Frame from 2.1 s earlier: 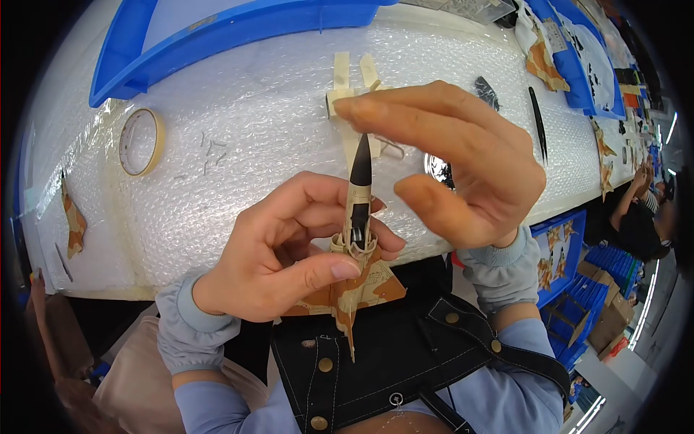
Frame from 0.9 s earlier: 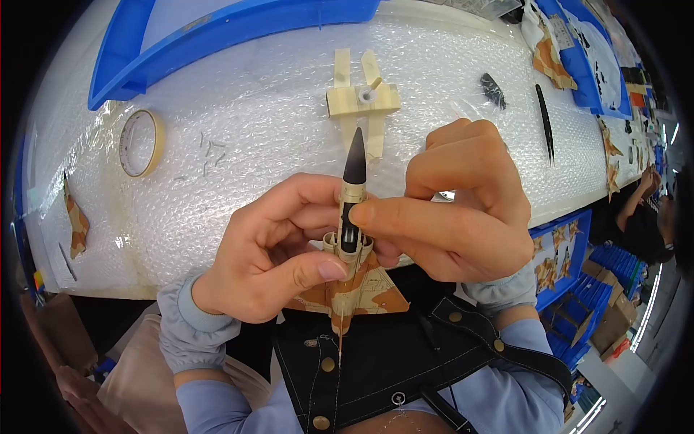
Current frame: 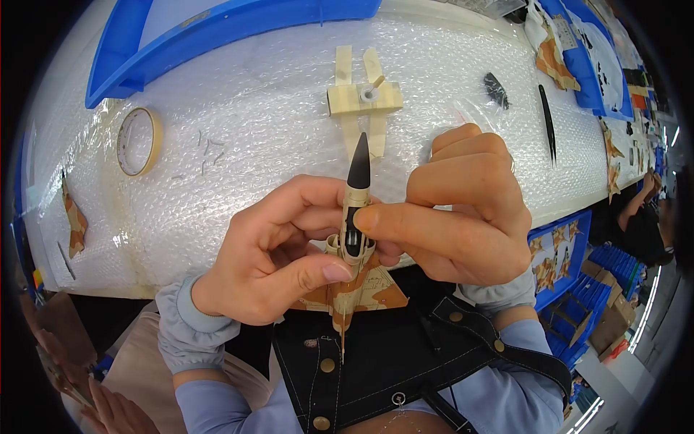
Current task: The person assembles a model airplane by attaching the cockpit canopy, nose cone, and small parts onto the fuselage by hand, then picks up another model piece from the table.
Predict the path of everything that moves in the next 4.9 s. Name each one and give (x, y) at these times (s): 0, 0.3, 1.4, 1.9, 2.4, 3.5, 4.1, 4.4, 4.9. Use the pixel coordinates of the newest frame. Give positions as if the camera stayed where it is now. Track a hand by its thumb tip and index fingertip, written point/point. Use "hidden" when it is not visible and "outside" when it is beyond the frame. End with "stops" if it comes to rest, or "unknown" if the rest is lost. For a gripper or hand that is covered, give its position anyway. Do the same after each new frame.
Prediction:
desert camouflage model jet: (349, 268) (350, 268) (352, 270) (352, 269) (354, 274) (373, 286) (372, 288) (369, 286) (369, 279)
left hand: (346, 274)/(365, 195) (345, 274)/(368, 196) (343, 278)/(371, 203) (345, 278)/(368, 203) (352, 281)/(384, 212) (358, 285)/(396, 218) (382, 283)/(389, 206) (366, 284)/(392, 216) (376, 275)/(383, 208)
right hand: (388, 231)/(367, 219) (378, 236)/(367, 225) (378, 241)/(374, 233) (372, 233)/(373, 229) (401, 211)/(412, 157) (409, 207)/(399, 169) (406, 211)/(397, 166) (403, 225)/(399, 169) (398, 225)/(400, 179)

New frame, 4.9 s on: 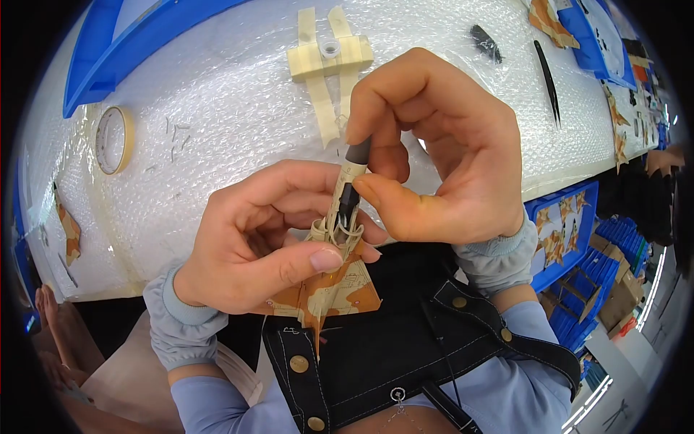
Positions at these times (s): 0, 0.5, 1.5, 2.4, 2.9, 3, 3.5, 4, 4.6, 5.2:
desert camouflage model jet: (333, 258) (334, 258) (337, 258) (354, 292) (240, 270) (220, 267) (210, 285) (209, 284) (207, 281) (211, 270)
left hand: (338, 254)/(352, 172) (338, 255)/(356, 175) (342, 255)/(368, 178) (362, 288)/(395, 220) (209, 258)/(203, 186) (188, 258)/(179, 192) (186, 262)/(173, 203) (192, 259)/(176, 201) (195, 263)/(183, 198) (200, 259)/(186, 198)
right hand: (368, 189)/(360, 131) (369, 192)/(361, 130) (365, 193)/(362, 131) (556, 54)/(511, 37) (403, 207)/(377, 149) (312, 291)/(261, 235) (235, 331)/(167, 245) (223, 314)/(169, 237) (223, 313)/(166, 236) (232, 288)/(174, 235)

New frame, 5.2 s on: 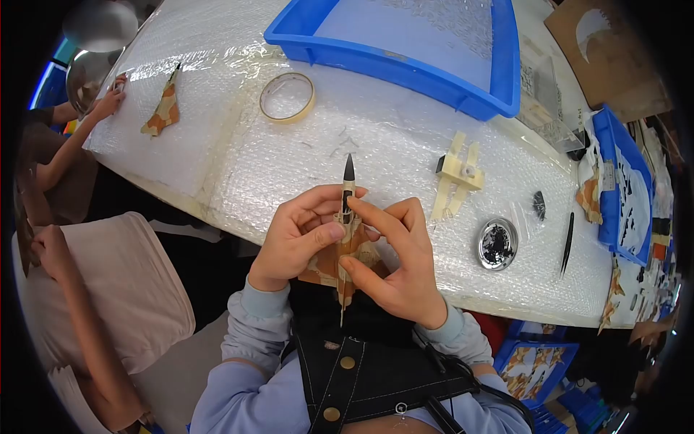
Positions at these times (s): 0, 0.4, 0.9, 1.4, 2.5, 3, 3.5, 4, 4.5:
right hand: (348, 261)/(357, 204) (349, 258)/(358, 201) (423, 251)/(433, 255) (407, 260)/(420, 268) (397, 232)/(379, 202) (380, 228)/(361, 204) (383, 230)/(359, 203) (397, 225)/(383, 207) (391, 255)/(387, 242)

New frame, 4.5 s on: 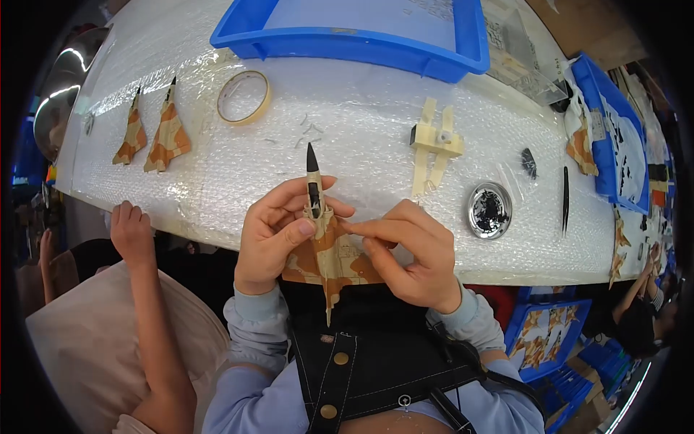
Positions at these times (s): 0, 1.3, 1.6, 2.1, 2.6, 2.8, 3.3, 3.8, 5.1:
desert camouflage model jet: (324, 239) (394, 167) (400, 178) (397, 203) (384, 209) (381, 211) (391, 223) (408, 250) (408, 236)
clear cockpit canopy: hidden hidden hidden hidden hidden hidden (472, 48) (439, 227) (435, 213)
left hand: (315, 221)/(328, 179) (406, 138)/(421, 110) (416, 153)/(427, 133) (417, 181)/(439, 161) (409, 176)/(437, 158) (410, 184)/(437, 161) (420, 201)/(446, 181) (430, 241)/(454, 224) (428, 225)/(443, 214)
right hand: (371, 241)/(362, 228) (477, 185)/(488, 179) (501, 142)/(510, 138) (430, 7)/(422, 1) (405, 6)/(403, 5) (411, 2)/(404, 0) (482, 58)/(475, 41) (449, 246)/(446, 213) (448, 223)/(446, 203)

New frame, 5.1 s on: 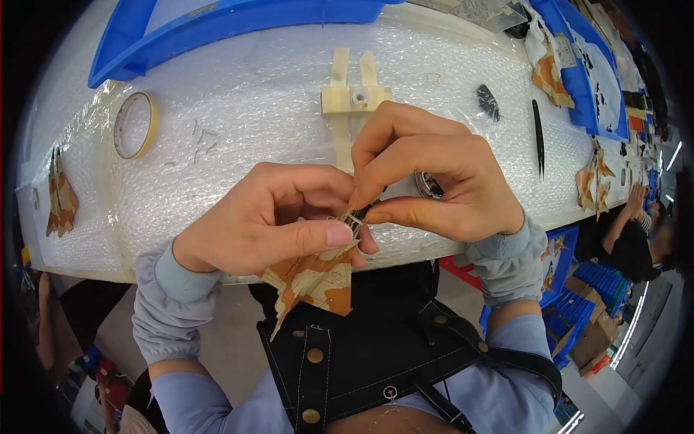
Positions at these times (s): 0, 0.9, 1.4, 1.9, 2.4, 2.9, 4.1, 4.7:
desert camouflage model jet: (323, 258) (325, 259) (326, 258) (327, 258) (328, 256) (334, 259) (316, 227) (323, 224)
clear cockpit canopy: (355, 218) (358, 219) (356, 219) (356, 216) (354, 214) (354, 215) (328, 176) (335, 183)
needle glue applicator with taped handle: (365, 93) (365, 93) (365, 93) (365, 93) hidden hidden (365, 96) (400, 127)
left hand: (347, 238)/(372, 209) (350, 235)/(363, 221) (349, 231)/(369, 214) (349, 233)/(370, 206) (345, 220)/(372, 199) (347, 212)/(373, 205) (321, 178)/(349, 181) (331, 180)/(355, 188)
right hand: (377, 224)/(365, 203) (376, 229)/(364, 209) (375, 217)/(366, 205) (378, 212)/(369, 200) (377, 208)/(370, 196) (374, 204)/(366, 194) (373, 107)/(375, 93) (424, 117)/(399, 105)

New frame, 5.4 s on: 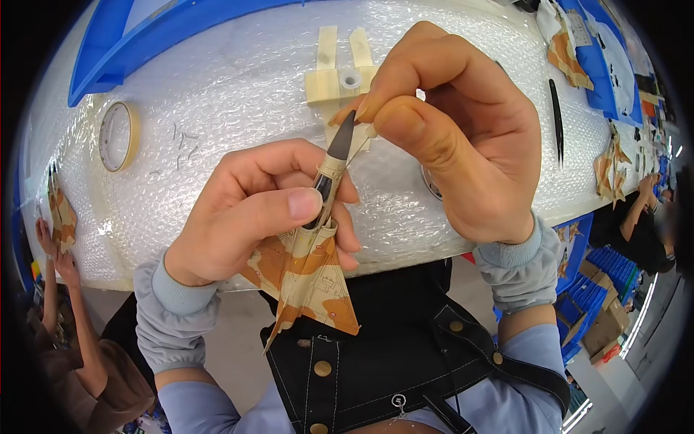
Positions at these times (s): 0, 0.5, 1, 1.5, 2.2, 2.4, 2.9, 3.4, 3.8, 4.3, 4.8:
desert camouflage model jet: (309, 239) (310, 239) (310, 239) (309, 239) (307, 240) (304, 237) (297, 240) (295, 230) stops
needle glue applicator with taped handle: (367, 136) (366, 138) (366, 137) (388, 109) (418, 74) (410, 41) (428, 56) (294, 161) stops

